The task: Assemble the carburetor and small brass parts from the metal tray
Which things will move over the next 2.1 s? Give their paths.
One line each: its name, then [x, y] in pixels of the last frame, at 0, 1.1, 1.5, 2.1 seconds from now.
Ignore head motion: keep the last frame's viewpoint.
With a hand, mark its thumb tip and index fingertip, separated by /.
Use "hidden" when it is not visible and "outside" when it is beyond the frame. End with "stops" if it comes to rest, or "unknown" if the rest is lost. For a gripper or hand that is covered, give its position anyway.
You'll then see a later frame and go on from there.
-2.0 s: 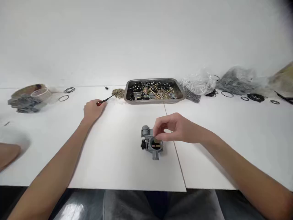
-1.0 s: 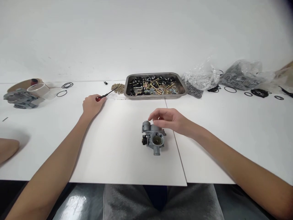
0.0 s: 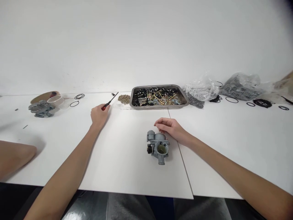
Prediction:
red-handled screwdriver: [106, 106] [107, 107] [107, 105] [112, 105]
left hand: [109, 106]/[108, 107] [109, 108]/[108, 109] [110, 106]/[109, 107] [115, 105]/[114, 107]

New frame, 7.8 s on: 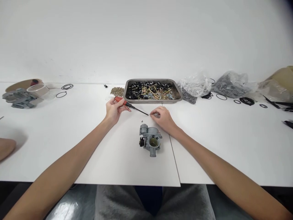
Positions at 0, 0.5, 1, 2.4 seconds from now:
red-handled screwdriver: [127, 104] [128, 104] [128, 103] [147, 104]
left hand: [126, 100]/[123, 101] [126, 99]/[123, 101] [128, 100]/[124, 99] [158, 106]/[160, 88]
right hand: [152, 115]/[151, 116] [151, 115]/[151, 112] [152, 114]/[153, 111] [151, 153]/[138, 143]

